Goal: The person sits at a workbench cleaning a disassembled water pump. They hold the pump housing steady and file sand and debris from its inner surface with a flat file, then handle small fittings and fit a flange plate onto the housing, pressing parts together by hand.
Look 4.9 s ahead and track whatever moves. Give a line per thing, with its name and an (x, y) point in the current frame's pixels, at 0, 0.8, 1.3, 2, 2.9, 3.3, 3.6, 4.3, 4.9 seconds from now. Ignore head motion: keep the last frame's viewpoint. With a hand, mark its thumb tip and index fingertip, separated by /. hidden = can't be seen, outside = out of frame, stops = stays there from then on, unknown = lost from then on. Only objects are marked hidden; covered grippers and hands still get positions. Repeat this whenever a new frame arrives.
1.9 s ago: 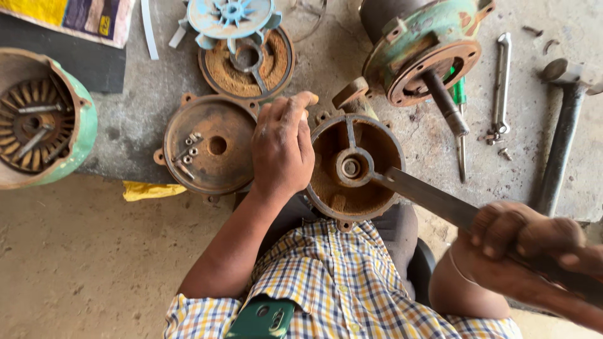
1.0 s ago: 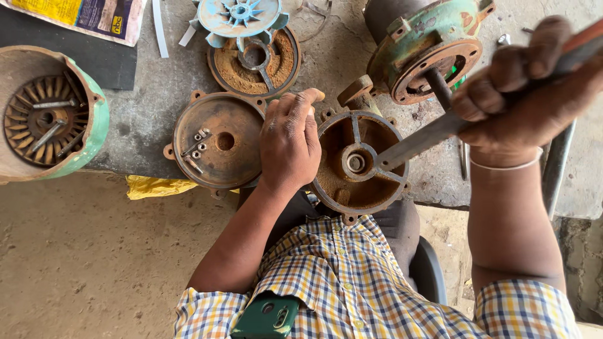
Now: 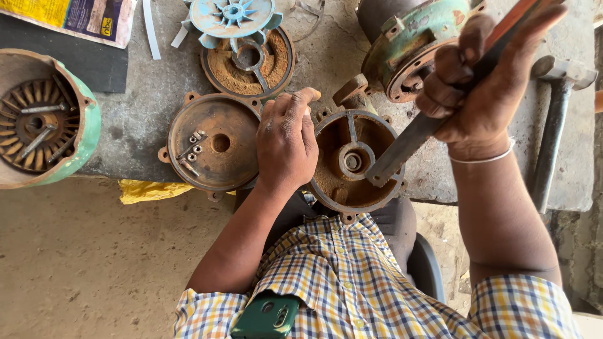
long flat saw-blade file with orange end: (462, 88) (487, 106) (479, 141) (491, 169) (498, 195) (517, 194) (519, 185) (513, 175) (497, 180)
right hand: (563, 24)/(488, 67) outside/(511, 86) (580, 112)/(505, 126) (594, 163)/(531, 164) (589, 220)/(536, 197) outside/(561, 205) outside/(570, 197) outside/(547, 177) (601, 188)/(540, 182)

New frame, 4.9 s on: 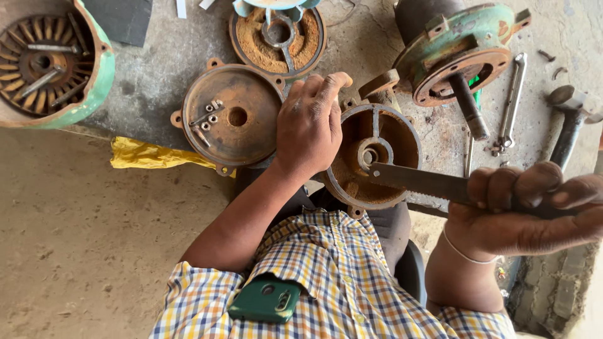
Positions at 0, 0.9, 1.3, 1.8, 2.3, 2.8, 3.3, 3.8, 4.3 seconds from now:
long flat saw-blade file with orange end: (509, 197) (525, 191) (500, 171) (532, 180) (530, 188) (531, 190) (546, 233) (511, 244) (475, 225)
left hand: (333, 97)/(347, 76) (335, 98)/(348, 77) (336, 99)/(348, 77) (336, 98)/(349, 76) (336, 98)/(348, 76) (335, 98)/(348, 76) (390, 211)/(410, 179) (363, 195)/(365, 179) (344, 210)/(347, 148)
right hand: outside/(552, 204) outside/(582, 195) (594, 158)/(530, 170) outside/(563, 168) outside/(566, 190) outside/(569, 191) outside/(575, 252) (589, 276)/(517, 258) (487, 206)/(462, 218)

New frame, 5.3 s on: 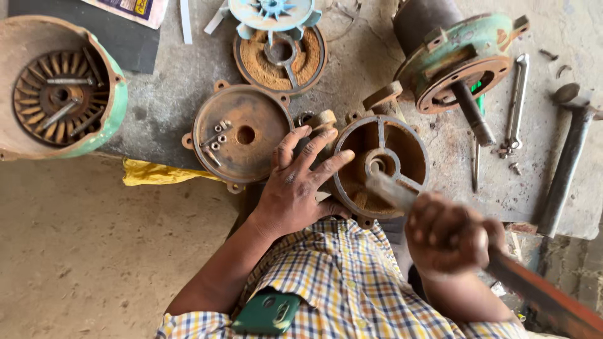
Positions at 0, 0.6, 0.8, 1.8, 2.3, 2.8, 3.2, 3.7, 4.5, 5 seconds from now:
long flat saw-blade file with orange end: (471, 247) (462, 242) (463, 250) (522, 155) (493, 65) (503, 68) (500, 113) (502, 113) (508, 149) (506, 184)
right hand: (474, 228)/(465, 238) (468, 223)/(453, 232) (470, 219)/(457, 229) outside/(521, 158) (538, 32)/(474, 86) (551, 42)/(485, 89) (539, 91)/(481, 124) (545, 94)/(480, 125) (576, 136)/(505, 150) (578, 225)/(529, 181)

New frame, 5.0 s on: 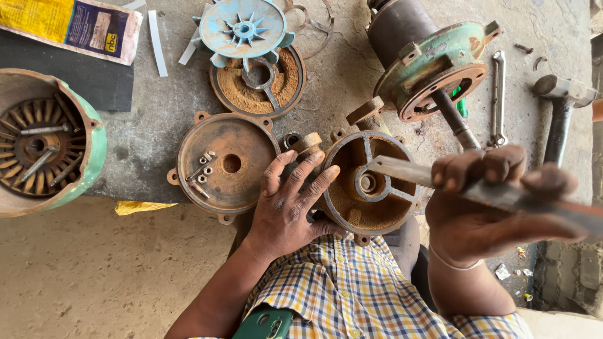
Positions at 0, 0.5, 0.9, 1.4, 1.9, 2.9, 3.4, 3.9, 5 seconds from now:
long flat saw-blade file with orange end: (495, 193) (479, 240) (471, 239) (469, 231) (539, 218) (554, 209) (487, 122) (503, 168) (518, 182)
left hand: (349, 235)/(335, 169) (349, 234)/(334, 169) (349, 234)/(334, 169) (349, 234)/(334, 169) (387, 175)/(391, 159) (364, 123)/(369, 107) (360, 133)/(340, 129) (364, 133)/(346, 133) (362, 132)/(345, 130)
right hand: (568, 231)/(516, 188) (504, 252)/(494, 235) (489, 245)/(479, 230) (484, 227)/(472, 220) outside/(563, 225) outside/(562, 215) (551, 135)/(467, 142) (581, 187)/(494, 185) outside/(506, 190)

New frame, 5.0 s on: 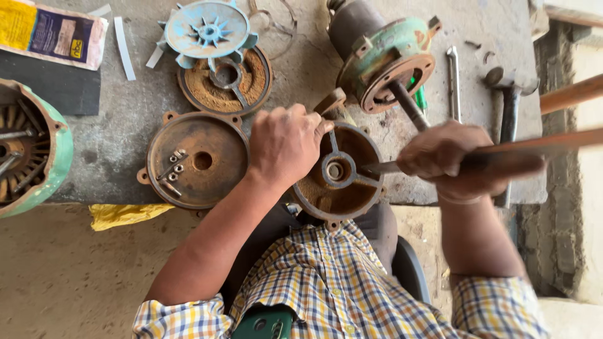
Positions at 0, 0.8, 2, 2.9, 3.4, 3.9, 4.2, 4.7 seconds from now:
long flat saw-blade file with orange end: (466, 158) (501, 207) (491, 179) (457, 203) (448, 121) (424, 79) (425, 83) (388, 78)
left hand: (328, 125)/(313, 125) (329, 124)/(312, 125) (328, 119)/(311, 118) (288, 104)/(300, 101) (272, 127)/(283, 118) (275, 129)/(284, 118) stops
right hand: (536, 158)/(459, 168) (587, 223)/(508, 222) (539, 170)/(498, 180) (535, 216)/(467, 190) (544, 101)/(457, 113) (486, 53)/(411, 95) (504, 55)/(423, 94) (398, 80)/(376, 74)

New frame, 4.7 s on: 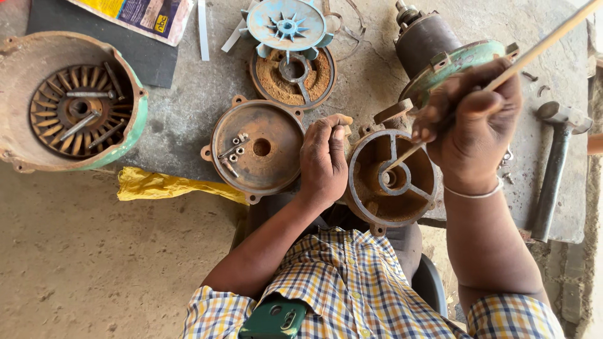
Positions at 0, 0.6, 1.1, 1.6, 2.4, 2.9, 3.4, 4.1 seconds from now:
long flat saw-blade file with orange end: (481, 94) (398, 77) (430, 74) (464, 63) (547, 238) (535, 208) (517, 165) (536, 174)
left hand: (338, 128)/(347, 120) (338, 127)/(342, 122) (338, 128)/(340, 124) (336, 126)/(339, 123) (389, 190)/(389, 158) (338, 124)/(346, 112) (339, 129)/(343, 124) (336, 131)/(340, 122)
right hand: (498, 97)/(462, 89) (397, 83)/(384, 95) (432, 58)/(433, 45) (471, 45)/(475, 28) outside/(572, 251) unknown

